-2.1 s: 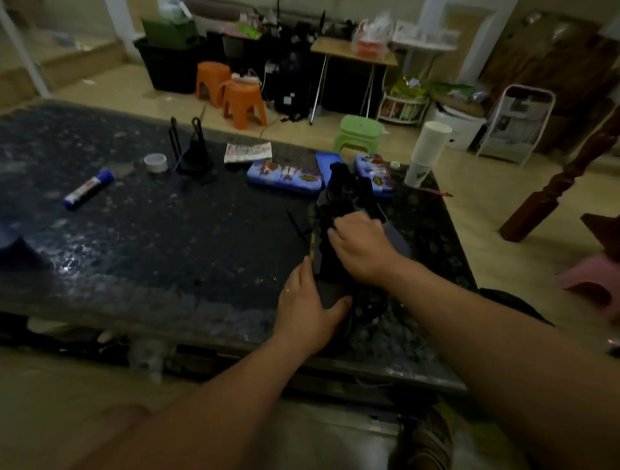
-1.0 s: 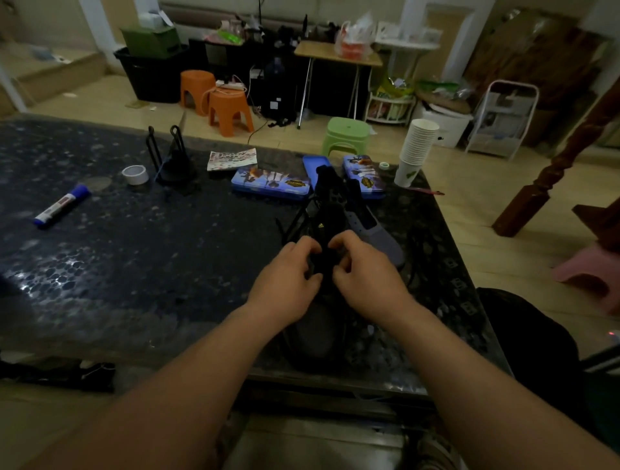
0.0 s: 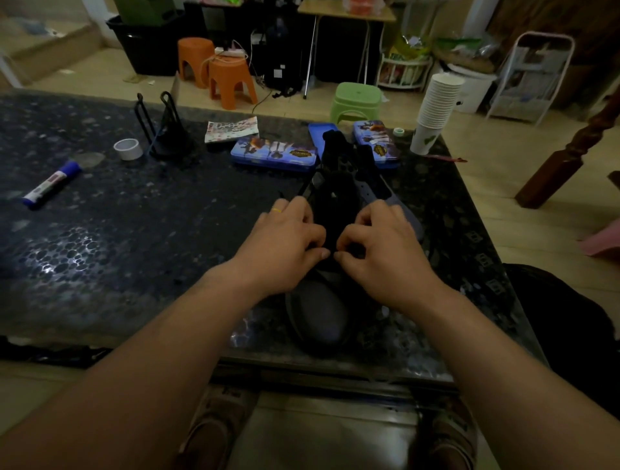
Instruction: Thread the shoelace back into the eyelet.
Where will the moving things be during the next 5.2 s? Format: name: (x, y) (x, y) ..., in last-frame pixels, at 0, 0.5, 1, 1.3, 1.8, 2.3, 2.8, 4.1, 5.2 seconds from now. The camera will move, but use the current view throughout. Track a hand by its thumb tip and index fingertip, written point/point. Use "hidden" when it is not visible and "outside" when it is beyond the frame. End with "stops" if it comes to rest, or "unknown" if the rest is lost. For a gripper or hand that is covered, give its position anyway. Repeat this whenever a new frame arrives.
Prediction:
left hand: (327, 252)/(314, 252) (326, 246)/(319, 251) (335, 200)/(324, 208) (335, 200)/(327, 194) (318, 258)/(308, 265) (334, 276)/(326, 270) (329, 263)/(322, 255) (319, 242)/(311, 242) (330, 249)/(317, 245)
right hand: (335, 254)/(342, 249) (344, 246)/(347, 243) (346, 202)/(352, 206) (360, 199)/(361, 202) (356, 255)/(361, 260) (340, 261)/(344, 263) (347, 267)/(356, 268) (361, 244)/(364, 250) (339, 253)/(355, 257)

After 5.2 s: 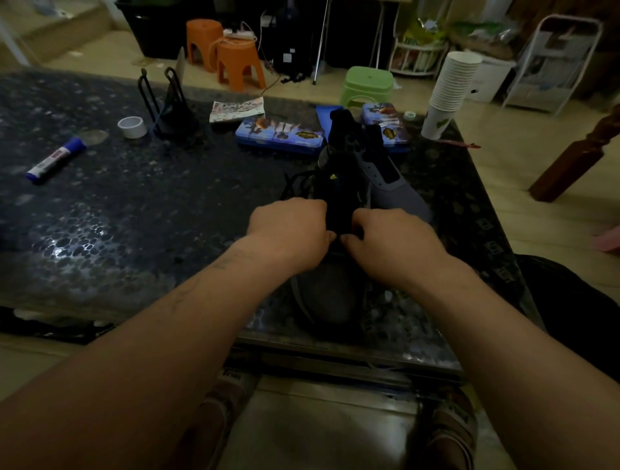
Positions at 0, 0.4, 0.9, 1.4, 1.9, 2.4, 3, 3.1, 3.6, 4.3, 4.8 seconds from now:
black shoelace: (298, 182) (336, 236) (336, 222) (335, 219) (340, 215) (385, 193) (280, 233) (279, 237) (302, 203) (293, 236) (305, 211)
left hand: (333, 229)/(320, 225) (333, 227)/(326, 229) (331, 212)/(323, 217) (326, 198)/(322, 206) (320, 229)/(306, 225) (382, 226)/(372, 235) (248, 199)/(236, 224) (254, 211)/(237, 226) (315, 175)/(320, 200) (288, 190)/(293, 196) (303, 240)/(309, 249)
right hand: (343, 233)/(359, 238) (342, 229)/(349, 239) (346, 210)/(355, 218) (344, 210)/(351, 217) (350, 210)/(348, 218) (401, 118)/(394, 104) (455, 194)/(453, 180) (446, 193)/(446, 178) (310, 193)/(303, 187) (323, 215)/(334, 233) (347, 212)/(343, 213)

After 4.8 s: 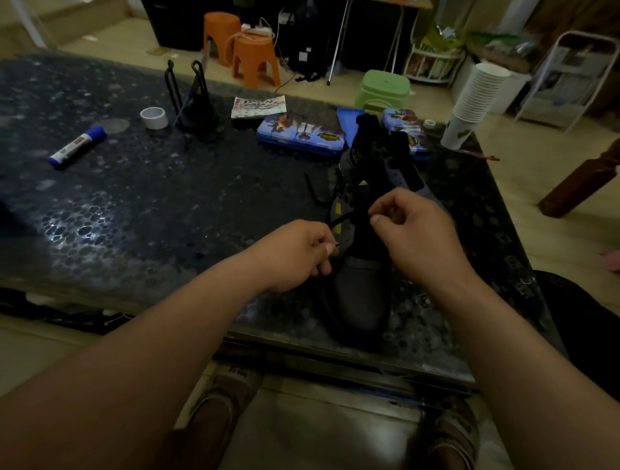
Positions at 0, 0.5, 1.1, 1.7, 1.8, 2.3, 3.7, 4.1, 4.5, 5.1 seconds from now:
grey and black sneaker with yellow marks: (360, 244) (357, 244) (358, 246) (360, 247) (362, 248) (365, 244) (376, 258) (377, 260) (379, 256) (373, 266)
black shoelace: (347, 218) (349, 236) (350, 234) (353, 236) (354, 233) (390, 224) (366, 234) (363, 237) (400, 249) (354, 264)
left hand: (329, 244)/(335, 254) (338, 237)/(338, 246) (342, 236)/(334, 243) (354, 239)/(340, 231) (358, 242)/(344, 227) (358, 252)/(340, 235) (363, 226)/(365, 241) (363, 222)/(361, 242) (353, 220)/(352, 241) (402, 177)/(399, 210)
right hand: (376, 219)/(372, 220) (368, 238)/(353, 230) (355, 238)/(349, 233) (358, 236)/(354, 240) (363, 232)/(359, 237) (440, 180)/(441, 184) (377, 243)/(372, 243) (377, 252)/(379, 259) (441, 216)/(450, 223) (376, 251)/(373, 241)

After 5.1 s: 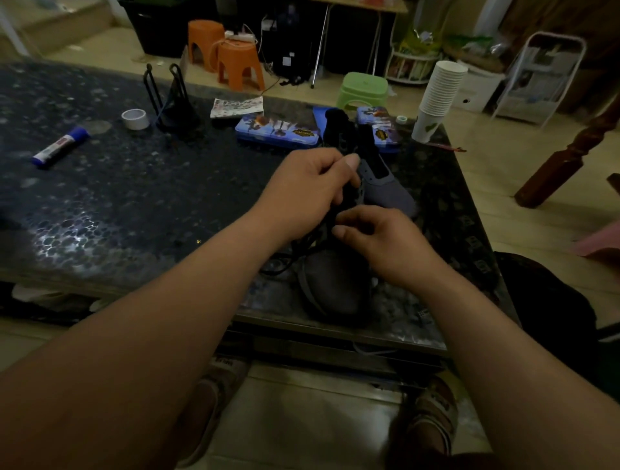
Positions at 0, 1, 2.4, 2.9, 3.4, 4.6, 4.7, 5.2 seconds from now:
black shoelace: (315, 240) (338, 225) (332, 226) (360, 225) (379, 231) (384, 203) (389, 205) (411, 193)
left hand: (350, 157)/(351, 188) (341, 260)/(312, 263) (313, 240)/(313, 241) (322, 241)/(318, 240) (337, 231)/(325, 215) (430, 288)/(436, 287) (429, 294)/(437, 288) (446, 261)/(447, 248)
right hand: (336, 228)/(335, 220) (349, 237)/(367, 242) (342, 224)/(342, 219) (375, 220)/(363, 224) (391, 215)/(380, 220) (427, 198)/(418, 200) (444, 186)/(427, 186) (465, 175)/(455, 165)

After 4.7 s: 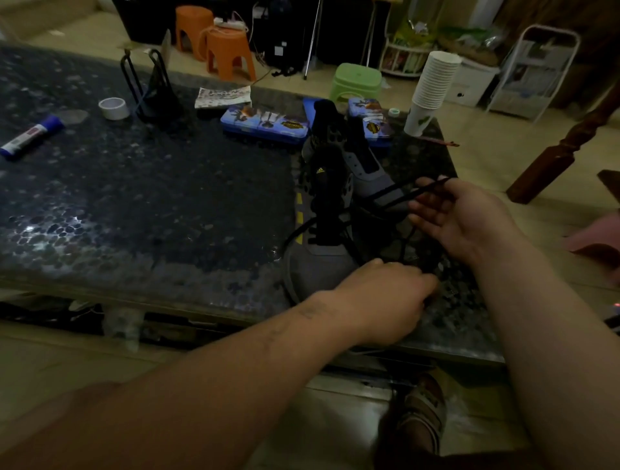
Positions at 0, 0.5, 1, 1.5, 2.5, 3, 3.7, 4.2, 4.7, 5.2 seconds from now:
black shoelace: (378, 201) (400, 189) (414, 185) (416, 141) (396, 184) (426, 202) (356, 229) (348, 234) (349, 237) (343, 235)
left hand: (418, 294)/(426, 288) (436, 261)/(436, 247) (365, 196)/(366, 185) (366, 160)/(368, 173) (350, 162)/(328, 182) (340, 255)/(315, 251) (333, 236)/(334, 227) (341, 220)/(338, 227) (338, 233)/(339, 231) (338, 228)/(336, 232)
right hand: (435, 182)/(418, 182) (456, 170)/(447, 160) (462, 150)/(455, 131) (479, 135)/(466, 113) (403, 175)/(398, 183) (462, 145)/(448, 150) (371, 206)/(364, 211) (357, 224)/(360, 233) (356, 223)/(360, 238) (348, 224)/(352, 236)

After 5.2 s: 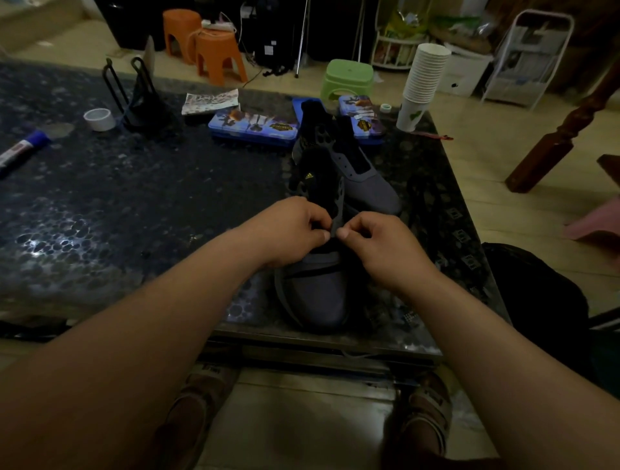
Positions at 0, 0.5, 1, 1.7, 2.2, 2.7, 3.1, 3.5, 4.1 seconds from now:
left hand: (329, 233)/(327, 237) (311, 208)/(314, 218) (320, 230)/(298, 234) (294, 207)/(288, 196) (322, 226)/(312, 225) (286, 222)/(276, 218) (314, 220)/(291, 235) (278, 206)/(273, 219) (318, 231)/(311, 231)
right hand: (339, 228)/(343, 241) (332, 212)/(347, 236) (328, 211)/(343, 237) (350, 220)/(348, 225) (378, 212)/(373, 199) (368, 232)/(357, 218) (349, 246)/(352, 247) (366, 218)/(364, 239) (359, 221)/(366, 237)

